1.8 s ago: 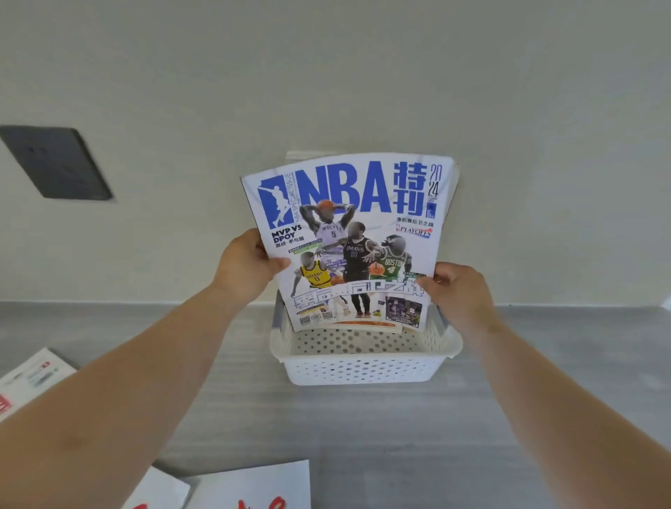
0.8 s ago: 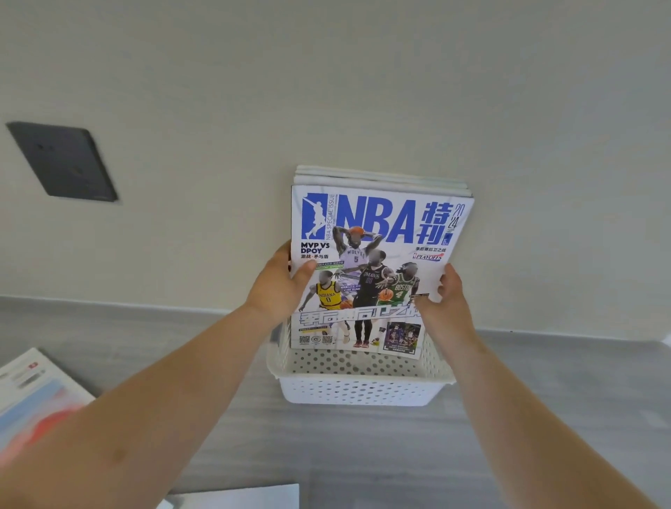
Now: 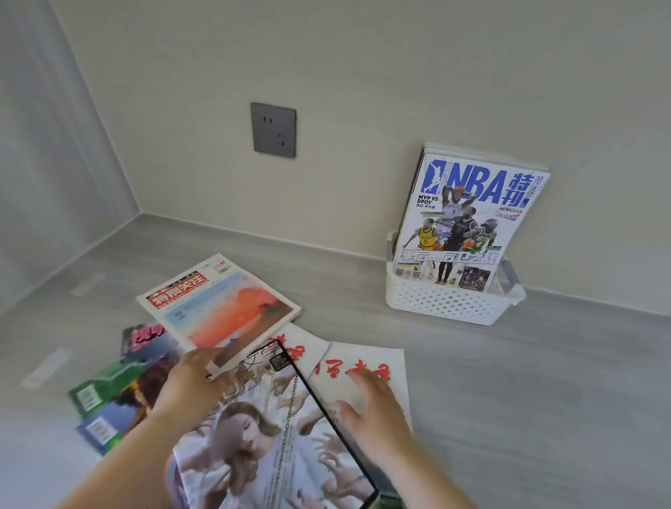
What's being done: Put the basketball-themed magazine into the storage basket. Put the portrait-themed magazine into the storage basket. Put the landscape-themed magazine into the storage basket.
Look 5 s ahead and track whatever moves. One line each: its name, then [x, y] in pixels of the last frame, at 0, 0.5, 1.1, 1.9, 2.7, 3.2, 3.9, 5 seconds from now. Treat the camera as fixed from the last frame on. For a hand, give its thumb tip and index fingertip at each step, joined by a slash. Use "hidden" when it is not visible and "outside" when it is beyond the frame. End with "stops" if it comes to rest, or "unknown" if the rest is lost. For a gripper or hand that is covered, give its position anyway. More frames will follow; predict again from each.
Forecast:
black-bordered portrait magazine: [270, 441] [256, 463] [276, 441] [452, 255] [456, 235] stops
left hand: [229, 374]/[226, 354] [182, 411]/[184, 375] [210, 376]/[210, 363] [386, 212]/[380, 216] [416, 199]/[415, 194] [415, 218]/[408, 204] [356, 278]/[357, 273] [218, 324]/[170, 311]
right hand: [337, 390]/[346, 357] [295, 440]/[297, 416] [316, 402]/[323, 374] [497, 270]/[493, 264] [487, 251]/[483, 246] [466, 253]/[485, 235] [459, 297]/[472, 266] [304, 428]/[322, 414]

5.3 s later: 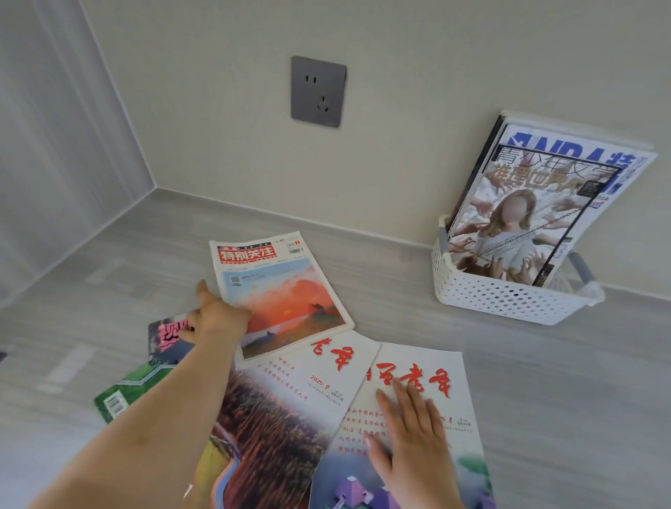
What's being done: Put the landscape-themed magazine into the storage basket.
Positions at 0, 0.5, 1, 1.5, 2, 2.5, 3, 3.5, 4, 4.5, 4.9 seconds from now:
red sunset cover magazine: [278, 295] [285, 266] [410, 240] [546, 178] [505, 222] [502, 225] [513, 224] [532, 220] stops
autumn forest cover magazine: [283, 420] [283, 420] [283, 420] [283, 420] [283, 420] [283, 420] [283, 420] [283, 420] [261, 397] [269, 392] [321, 332]
left hand: [246, 314]/[201, 281] [243, 273]/[241, 251] [375, 240]/[379, 217] [506, 170]/[506, 165] [474, 212]/[471, 208] [465, 214]/[453, 211] [466, 217]/[449, 212] [270, 362]/[259, 341] [238, 390]/[199, 341] [213, 353]/[213, 326] [252, 312]/[260, 304]
right hand: [368, 418]/[375, 415] [363, 447]/[372, 418] [486, 288]/[485, 272] [624, 213]/[625, 205] [565, 244]/[556, 239] [550, 244]/[562, 232] [555, 244]/[577, 222] [430, 383]/[442, 342] [388, 417]/[401, 376] [388, 419]/[399, 377] [439, 357]/[405, 360]

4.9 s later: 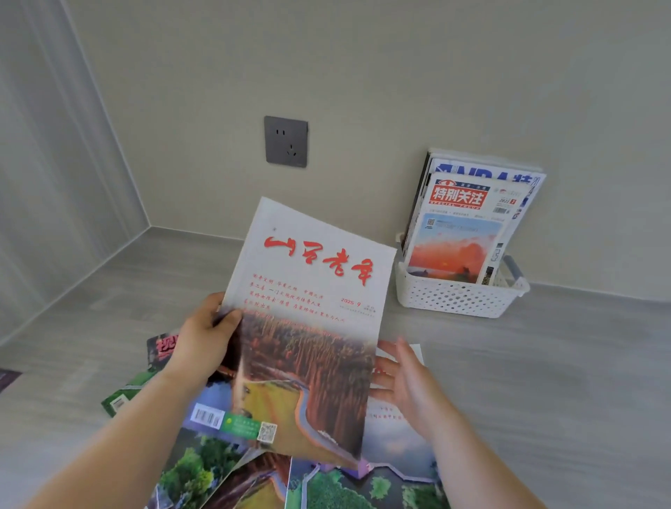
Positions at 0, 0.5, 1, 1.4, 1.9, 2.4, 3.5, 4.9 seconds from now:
autumn forest cover magazine: [299, 336] [396, 273] [463, 193] [452, 235] [454, 235] [461, 230] [472, 225] [472, 225]
green landscape cover magazine: [183, 462] [183, 462] [183, 462] [183, 462] [183, 462] [183, 462] [220, 382] [386, 351]
left hand: [237, 310]/[243, 302] [348, 259]/[358, 256] [419, 194]/[421, 189] [416, 229]/[415, 227] [419, 222]/[411, 200] [418, 233]/[405, 207] [264, 408]/[258, 392] [316, 343]/[311, 318]
right hand: [388, 337]/[363, 343] [477, 292]/[469, 283] [536, 210]/[528, 203] [512, 246]/[507, 241] [497, 243]/[509, 227] [508, 245]/[517, 224] [373, 429]/[380, 392] [444, 338]/[437, 330]

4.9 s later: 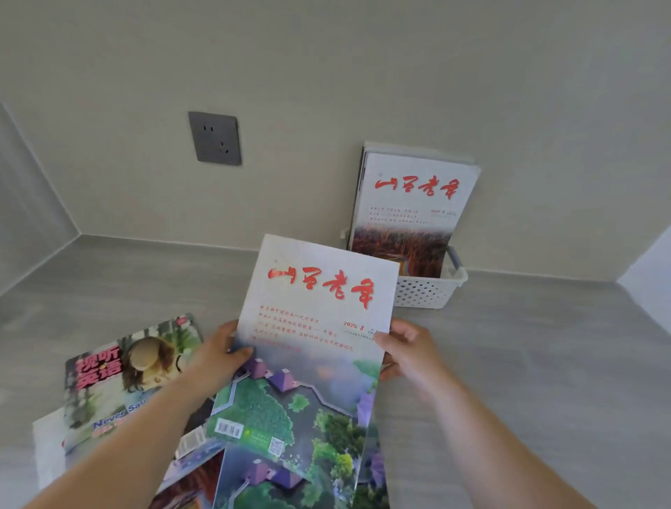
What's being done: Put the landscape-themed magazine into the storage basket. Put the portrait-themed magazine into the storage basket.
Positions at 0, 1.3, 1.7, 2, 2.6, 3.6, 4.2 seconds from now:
green landscape cover magazine: [306, 357] [409, 217] [410, 219] [412, 215] [426, 166] stops
pink-titled portrait magazine: [136, 394] [136, 394] [136, 394] [136, 394] [143, 412] [185, 409] [219, 331]
left hand: [247, 352]/[243, 325] [354, 224]/[341, 203] [360, 224]/[353, 213] [360, 225]/[348, 207] [209, 420]/[197, 392] [98, 430]/[75, 426] [123, 328]/[125, 318]
right hand: [373, 337]/[364, 330] [459, 221]/[471, 205] [445, 223]/[451, 200] [449, 226]/[471, 204] [333, 384]/[351, 337] [260, 437]/[274, 387] [285, 354]/[291, 336]

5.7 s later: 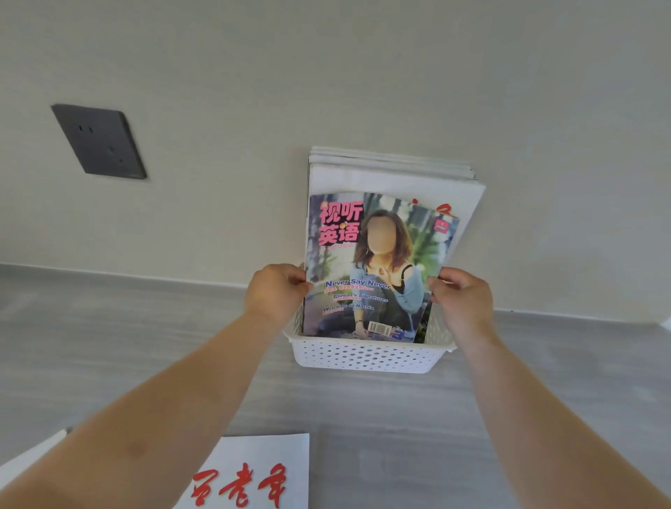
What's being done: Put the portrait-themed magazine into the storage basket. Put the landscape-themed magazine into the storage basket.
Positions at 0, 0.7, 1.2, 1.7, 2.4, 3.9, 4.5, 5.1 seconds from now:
green landscape cover magazine: [252, 474] [252, 474] [252, 474] outside outside [379, 262] stops
left hand: [305, 282]/[307, 279] [308, 276]/[301, 276] [119, 484]/[127, 475] outside outside [308, 245]/[299, 237] [308, 242]/[300, 242] [58, 497]/[68, 474]
right hand: [427, 277]/[421, 275] [420, 277]/[429, 257] [333, 435]/[325, 409] outside outside/[300, 493] [439, 278]/[429, 271] [440, 272]/[455, 245] [333, 423]/[343, 370]

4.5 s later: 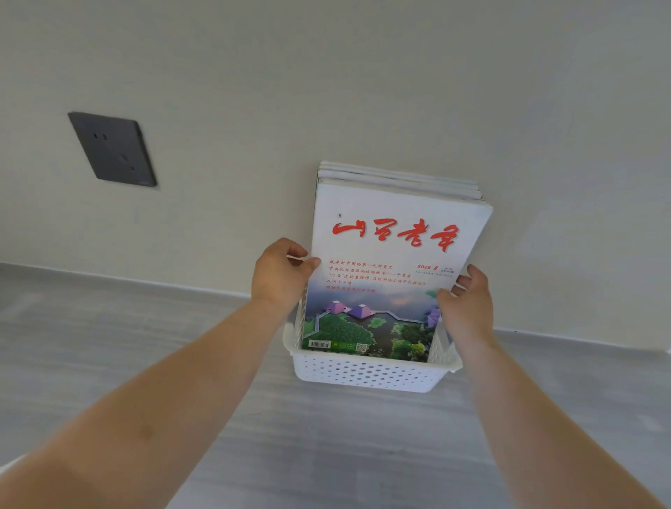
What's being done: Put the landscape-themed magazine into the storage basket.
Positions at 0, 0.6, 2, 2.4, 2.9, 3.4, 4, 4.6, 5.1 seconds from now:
autumn forest cover magazine: outside outside outside [239, 404] [392, 255] [384, 277] [383, 276] [399, 289] [584, 463]
white perforated storage basket: [369, 368] [369, 368] [369, 368] [369, 368] [369, 368] [369, 368] [369, 366] [369, 399] outside
left hand: [314, 255]/[305, 255] [50, 508]/[61, 484] outside [170, 270]/[176, 238] [320, 209]/[323, 183] [321, 255]/[304, 222] [316, 321]/[304, 316] [310, 319]/[297, 333] [400, 428]/[374, 451]
right hand: [444, 290]/[461, 263] [333, 443]/[344, 388] outside [388, 386]/[378, 375] [456, 274]/[450, 265] [441, 299]/[439, 291] [413, 320]/[425, 313] [422, 340]/[447, 332] outside

